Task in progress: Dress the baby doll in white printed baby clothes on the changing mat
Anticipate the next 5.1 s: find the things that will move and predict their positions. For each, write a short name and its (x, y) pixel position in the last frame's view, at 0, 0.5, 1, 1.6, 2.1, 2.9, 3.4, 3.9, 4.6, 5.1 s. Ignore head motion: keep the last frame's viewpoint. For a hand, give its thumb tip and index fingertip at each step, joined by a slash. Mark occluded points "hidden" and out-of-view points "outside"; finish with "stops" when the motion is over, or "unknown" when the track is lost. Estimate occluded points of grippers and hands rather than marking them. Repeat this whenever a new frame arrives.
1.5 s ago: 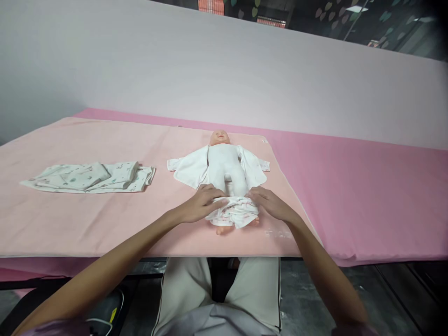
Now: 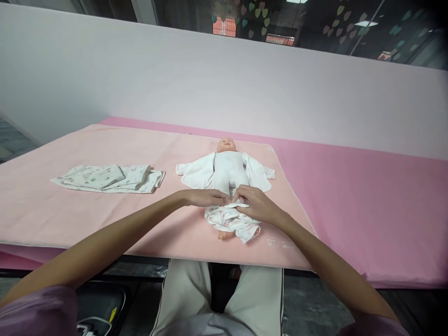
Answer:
white baby pants with pink print: (232, 219) (236, 219) (237, 214) (234, 211) (226, 208) (229, 198) (227, 200) (226, 198) (226, 194) (226, 193)
left hand: (231, 205)/(227, 212) (231, 204)/(228, 204) (221, 196)/(213, 201) (221, 190)/(213, 197) (210, 180)/(217, 189) (224, 161)/(218, 167) (215, 165)/(221, 171) (219, 165)/(214, 169) (221, 155)/(214, 163) (215, 156)/(220, 164)
right hand: (239, 206)/(235, 206) (240, 206)/(245, 205) (249, 191)/(256, 199) (242, 191)/(253, 199) (240, 184)/(244, 190) (235, 166)/(242, 173) (242, 167)/(237, 171) (236, 163)/(240, 168) (231, 156)/(237, 166) (238, 158)/(238, 164)

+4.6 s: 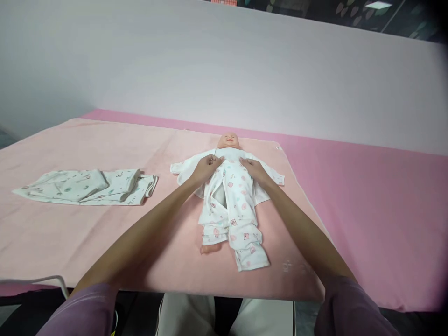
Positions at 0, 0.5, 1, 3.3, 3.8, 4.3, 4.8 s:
white baby pants with pink print: (232, 205) (232, 204) (235, 196) (232, 194) (232, 191) (225, 188) (229, 194)
left hand: (226, 159)/(217, 167) (218, 160)/(223, 168) (225, 154)/(219, 160) (221, 152)/(217, 158) (223, 149)/(219, 153) (207, 200)/(207, 197) (197, 237)/(198, 235)
right hand: (238, 160)/(244, 170) (246, 162)/(245, 168) (246, 153)/(247, 161) unknown

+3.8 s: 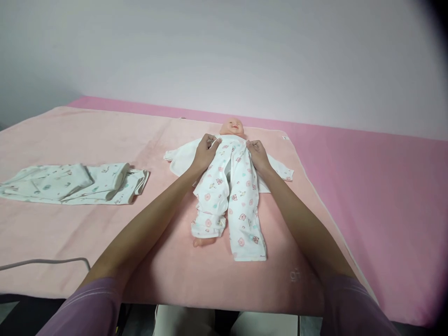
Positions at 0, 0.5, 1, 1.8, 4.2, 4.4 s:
white baby pants with pink print: (232, 188) (222, 188) (228, 196) (230, 226) (229, 200) (226, 204)
left hand: (221, 139)/(217, 144) (201, 201)/(201, 196) (190, 243)/(192, 240) (167, 281)/(176, 266) (207, 199)/(203, 202) (206, 197)/(205, 200)
right hand: (247, 140)/(250, 148) (226, 218)/(225, 212) (219, 245)/(219, 244) (277, 271)/(269, 263) (251, 198)/(251, 199) (251, 199)/(251, 201)

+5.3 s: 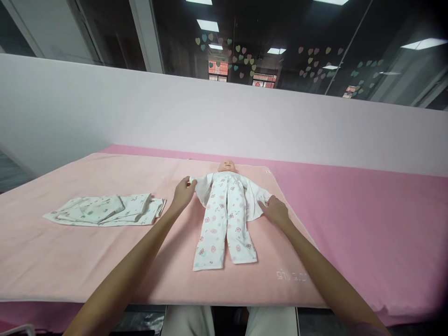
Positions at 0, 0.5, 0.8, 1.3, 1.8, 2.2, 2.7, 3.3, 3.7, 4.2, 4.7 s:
left hand: (195, 182)/(194, 186) (227, 181)/(226, 183) (215, 205)/(215, 197) (203, 211)/(205, 209) (226, 175)/(228, 173) (223, 181)/(226, 177) (205, 213)/(207, 203) (212, 212)/(210, 212) (206, 214)/(200, 220) (202, 212)/(204, 211) (226, 206)/(226, 201)
right hand: (260, 202)/(266, 205) (249, 178)/(248, 181) (242, 209)/(241, 198) (241, 204)/(235, 203) (232, 172)/(238, 176) (231, 173)/(231, 173) (246, 211)/(246, 205) (245, 217)/(249, 219) (249, 215)/(252, 222) (234, 211)/(239, 206) (234, 190)/(234, 194)

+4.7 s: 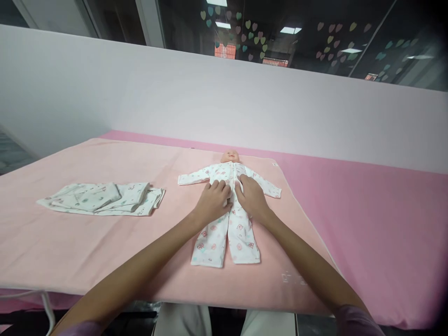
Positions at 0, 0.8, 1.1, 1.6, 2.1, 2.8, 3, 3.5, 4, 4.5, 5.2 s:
left hand: (228, 201)/(229, 195) (230, 181)/(231, 181) (230, 181)/(231, 178) (231, 179)/(230, 183) (234, 176)/(227, 183) (234, 176)/(227, 182) (231, 177)/(228, 179) (232, 171)/(230, 174) stops
right hand: (238, 183)/(237, 188) (236, 183)/(236, 181) (236, 182)/(238, 181) (234, 180)/(237, 179) (233, 180)/(235, 180) (233, 180)/(235, 179) (237, 171)/(238, 169) stops

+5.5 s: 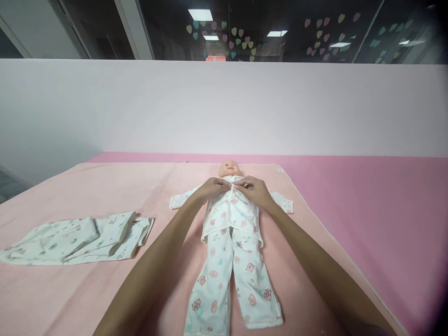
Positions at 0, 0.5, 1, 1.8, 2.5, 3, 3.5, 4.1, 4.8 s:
left hand: (234, 189)/(230, 192) (235, 189)/(229, 193) (238, 185)/(226, 192) (231, 181)/(227, 177) (231, 173)/(231, 174) (233, 174)/(231, 176) (232, 173)/(231, 173) (231, 176)/(232, 179) (232, 178)/(229, 176)
right hand: (237, 186)/(235, 185) (234, 187)/(234, 185) (235, 188)/(237, 182) (240, 178)/(238, 174) (234, 175)/(235, 174) stops

